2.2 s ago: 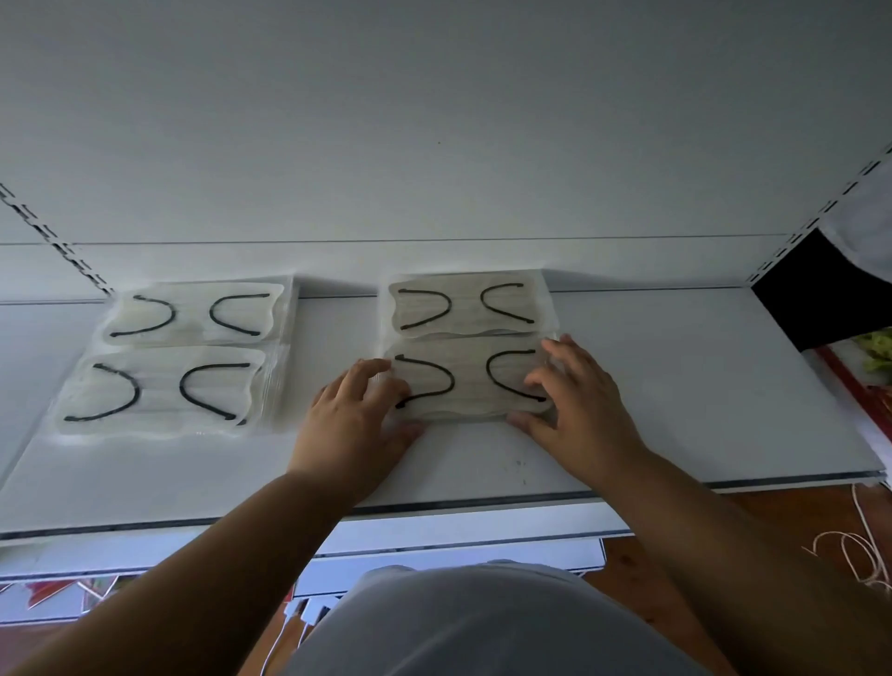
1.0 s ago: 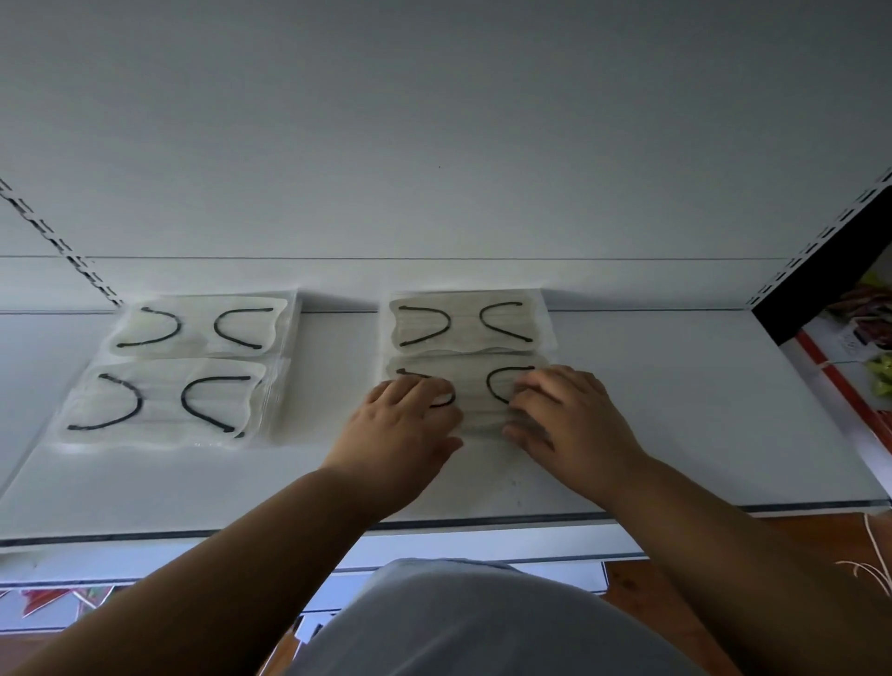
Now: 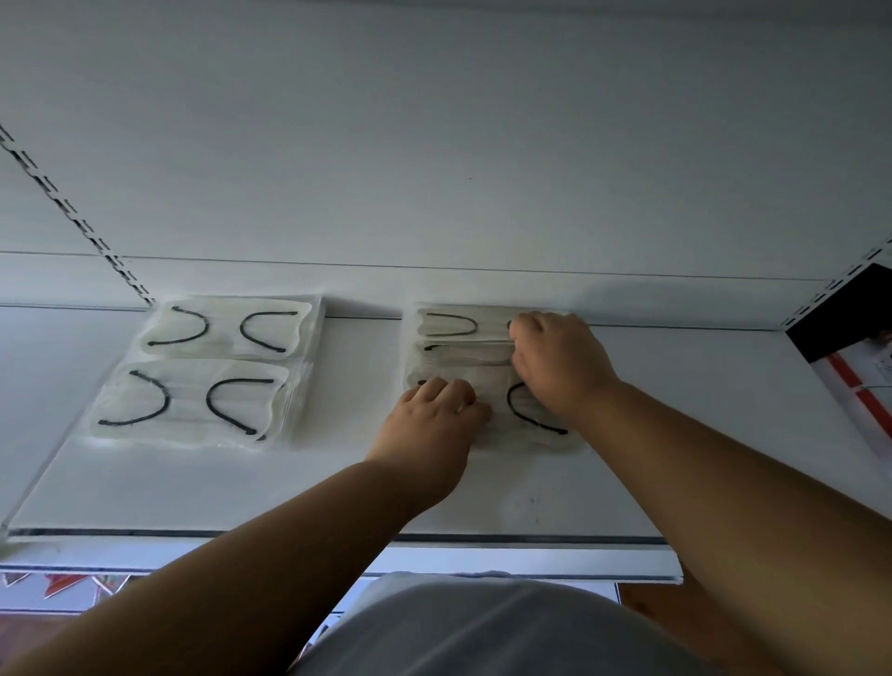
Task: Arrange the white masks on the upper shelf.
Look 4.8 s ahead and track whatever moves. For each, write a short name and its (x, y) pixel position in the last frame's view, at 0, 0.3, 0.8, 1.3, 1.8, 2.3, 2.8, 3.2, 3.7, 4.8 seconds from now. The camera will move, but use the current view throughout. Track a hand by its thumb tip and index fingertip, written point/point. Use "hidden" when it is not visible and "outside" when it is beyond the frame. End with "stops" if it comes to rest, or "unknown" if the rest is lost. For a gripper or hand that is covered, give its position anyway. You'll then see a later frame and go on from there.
left hand: (463, 437)/(487, 410) (469, 430)/(490, 404) (448, 441)/(460, 429) (456, 455)/(455, 404) (455, 438)/(450, 380) (430, 357)/(409, 327) (447, 394)/(417, 341) (458, 352)/(461, 344) (469, 350)/(495, 326) (492, 396)/(485, 339)
right hand: (541, 361)/(532, 351) (527, 339)/(532, 343) (520, 424)/(518, 409) (504, 453)/(520, 425) (514, 443)/(524, 393) (530, 356)/(558, 330) (501, 433)/(515, 390) (510, 435)/(520, 398) (510, 436)/(517, 396) (517, 354)/(525, 318)

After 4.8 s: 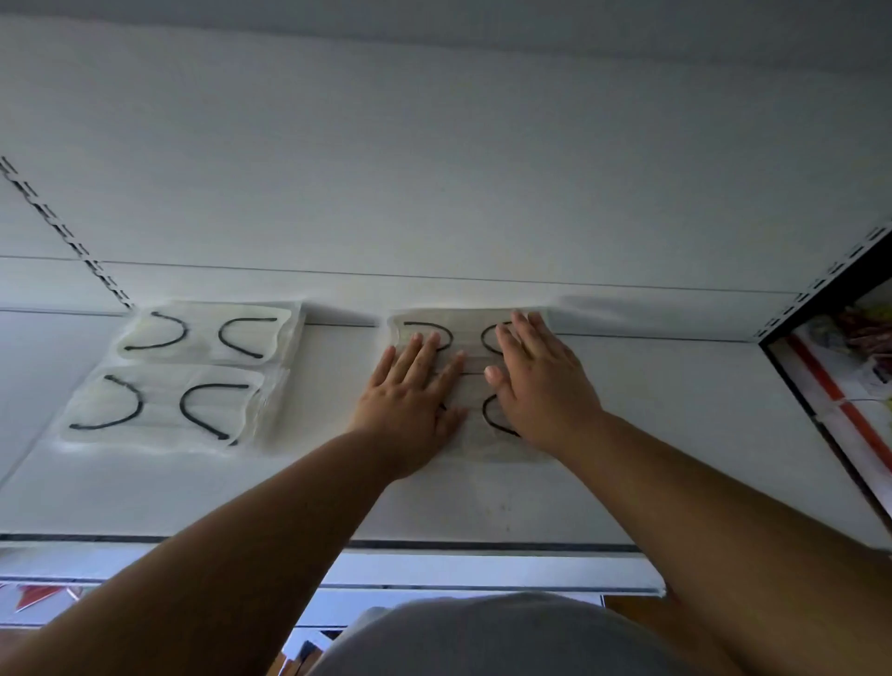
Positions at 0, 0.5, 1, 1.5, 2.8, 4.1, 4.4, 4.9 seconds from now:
left hand: (465, 403)/(460, 347) (466, 403)/(455, 356) (422, 452)/(422, 402) (417, 453)/(428, 417) (456, 428)/(473, 396) (455, 434)/(454, 405) (453, 435)/(455, 403) (458, 431)/(462, 392)
right hand: (490, 362)/(500, 327) (477, 395)/(492, 362) (492, 436)/(503, 387) (508, 455)/(517, 416) (463, 355)/(475, 331) (506, 366)/(489, 341) (499, 369)/(486, 340) (527, 370)/(513, 352)

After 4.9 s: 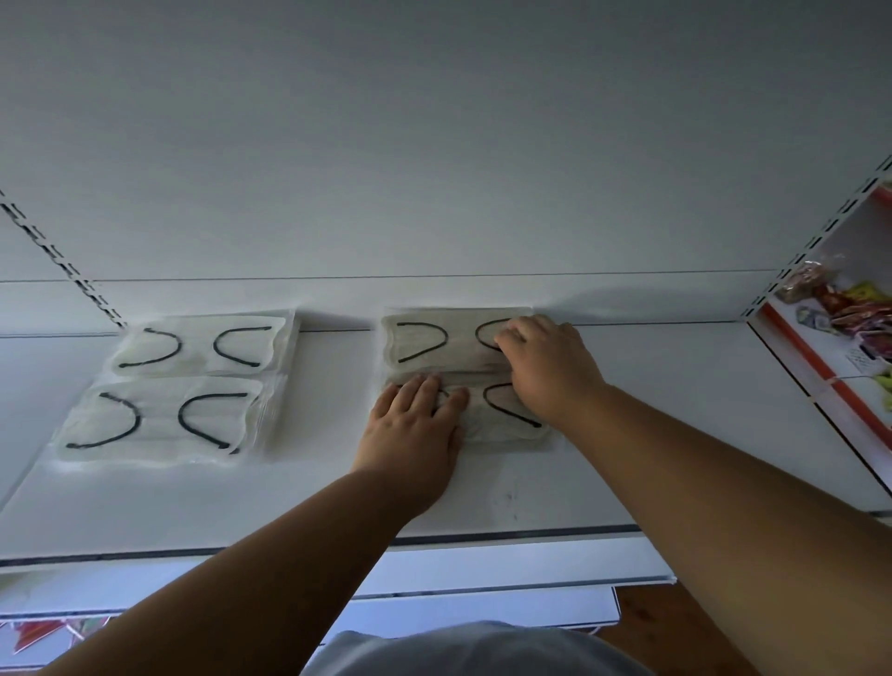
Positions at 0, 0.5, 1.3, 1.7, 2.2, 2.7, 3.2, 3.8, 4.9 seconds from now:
stack of wrapped grey masks: (471, 410) (470, 413) (455, 409) stops
left hand: (459, 425)/(460, 386) (417, 439)/(423, 416) (390, 410)/(406, 385) (406, 440)/(415, 423) (467, 496)/(469, 467) (451, 624)/(460, 568) (363, 590)/(388, 529) (375, 458)/(393, 409) (415, 394)/(344, 345)
right hand: (523, 361)/(508, 344) (516, 428)/(526, 399) (504, 403)/(513, 371) (507, 430)/(503, 412) (556, 441)/(538, 413) (585, 505)/(563, 480) (489, 511)/(468, 485) (448, 370)/(429, 354) (462, 397)/(464, 394)

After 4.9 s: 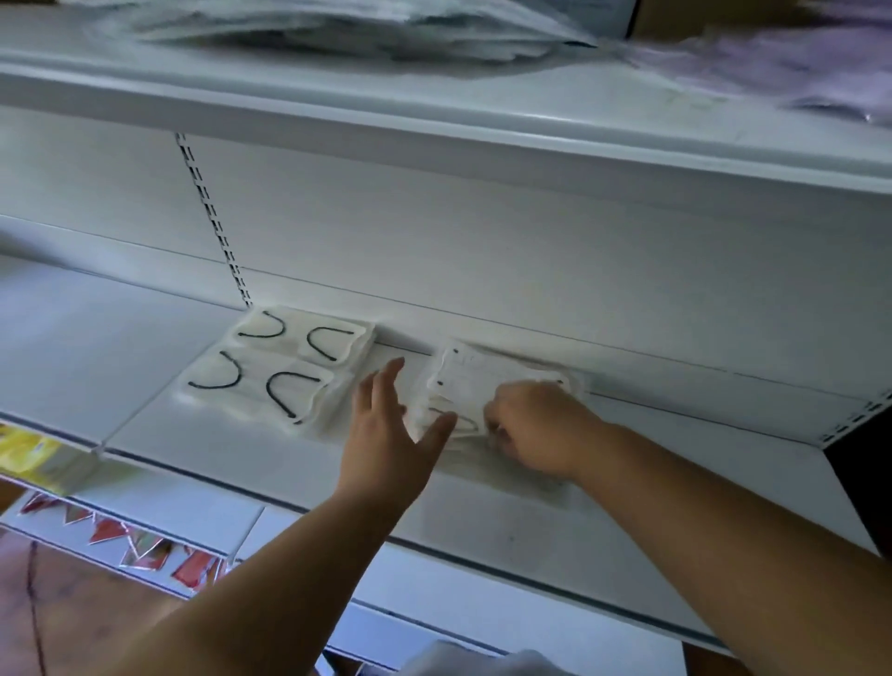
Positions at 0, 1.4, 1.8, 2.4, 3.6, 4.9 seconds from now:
stack of wrapped grey masks: (481, 443) (496, 441) (503, 452) (509, 383) (510, 375) (504, 373)
left hand: (449, 415)/(403, 359) (421, 408)/(411, 394) (433, 443)/(413, 423) (434, 381)/(416, 333) (466, 397)/(461, 350) (466, 409)/(474, 362)
right hand: (490, 432)/(494, 431) (518, 451)/(530, 439) (539, 460)/(561, 464) (558, 397)/(598, 378) (527, 406)/(555, 375) (529, 420)/(537, 382)

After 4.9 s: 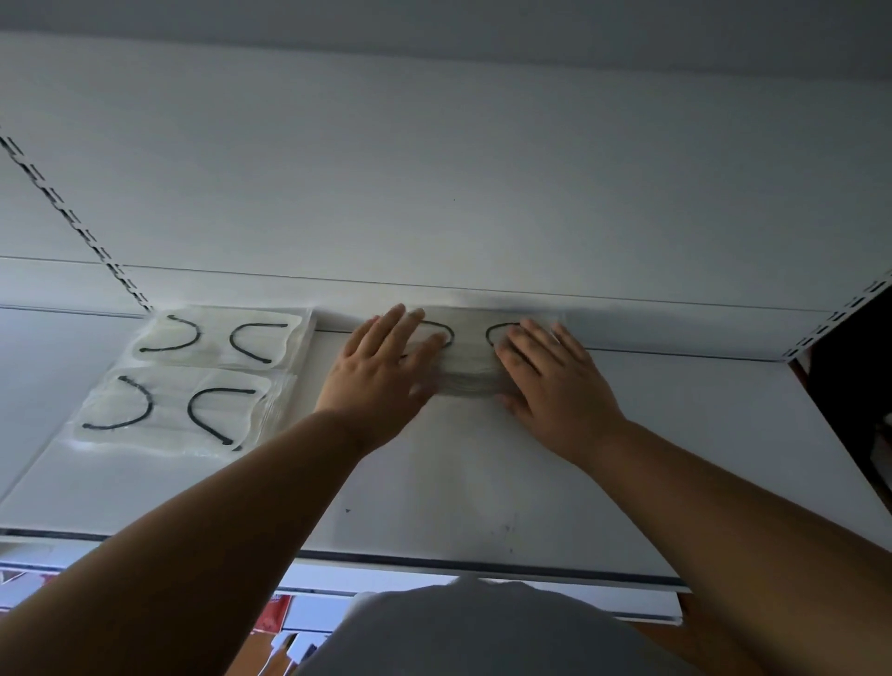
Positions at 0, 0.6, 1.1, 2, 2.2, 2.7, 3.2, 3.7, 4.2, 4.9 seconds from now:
stack of wrapped grey masks: (470, 346) (472, 346) (471, 351) (471, 391) (468, 379) (469, 354) stops
stack of wrapped white masks: (173, 410) (173, 410) (173, 410) (173, 410) (173, 410) (173, 410) (173, 410) (173, 410) (173, 410) (152, 378)
left hand: (434, 393)/(434, 339) (442, 408)/(428, 332) (423, 346)/(410, 348) (420, 421)/(395, 371) (414, 410)/(409, 365) (410, 339)/(397, 351) (442, 351)/(445, 344) (372, 404)/(389, 377) (101, 423)/(87, 395) (78, 363)/(71, 360)
right hand: (506, 393)/(508, 349) (504, 418)/(525, 351) (513, 349)/(523, 361) (527, 427)/(535, 372) (539, 385)/(545, 378) (524, 345)/(546, 361) (494, 368)/(500, 356) (446, 373)/(442, 354) (262, 403)/(289, 418) (187, 373)/(216, 372)

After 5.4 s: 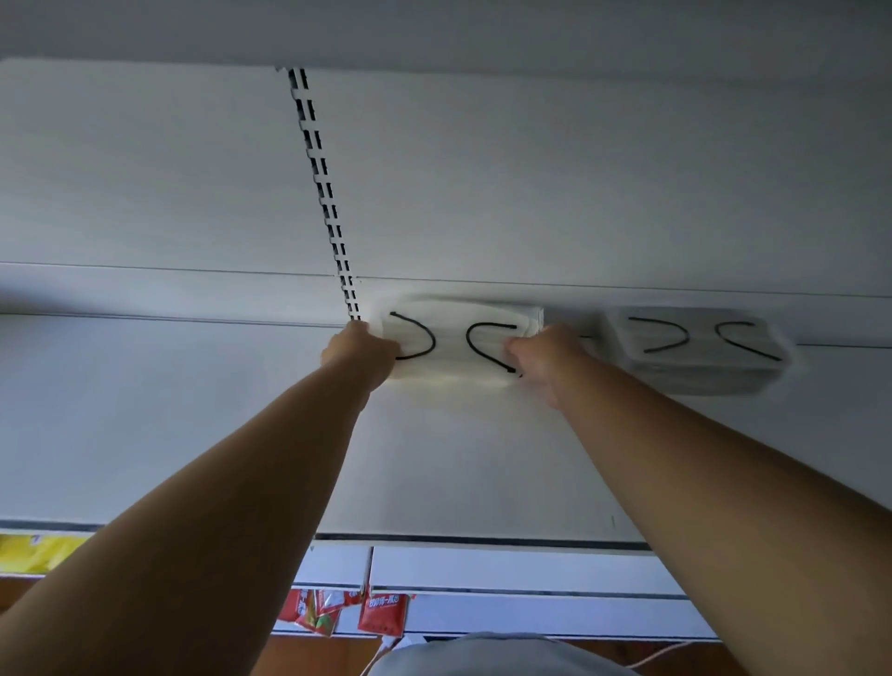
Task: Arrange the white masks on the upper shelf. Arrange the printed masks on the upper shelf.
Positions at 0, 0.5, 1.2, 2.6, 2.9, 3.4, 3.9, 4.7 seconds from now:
stack of wrapped white masks: (452, 342) (442, 344) (445, 388) (452, 338) (454, 339) (464, 339) stops
left hand: (389, 344)/(366, 323) (392, 332)/(376, 343) (401, 412)/(363, 364) (415, 342)/(411, 305) (432, 345)/(448, 333) (475, 393)/(491, 366) outside outside
right hand: (506, 343)/(522, 351) (486, 338)/(498, 347) (498, 402)/(526, 363) (495, 334)/(549, 314) (488, 350)/(477, 333) (538, 347)/(526, 319) unknown

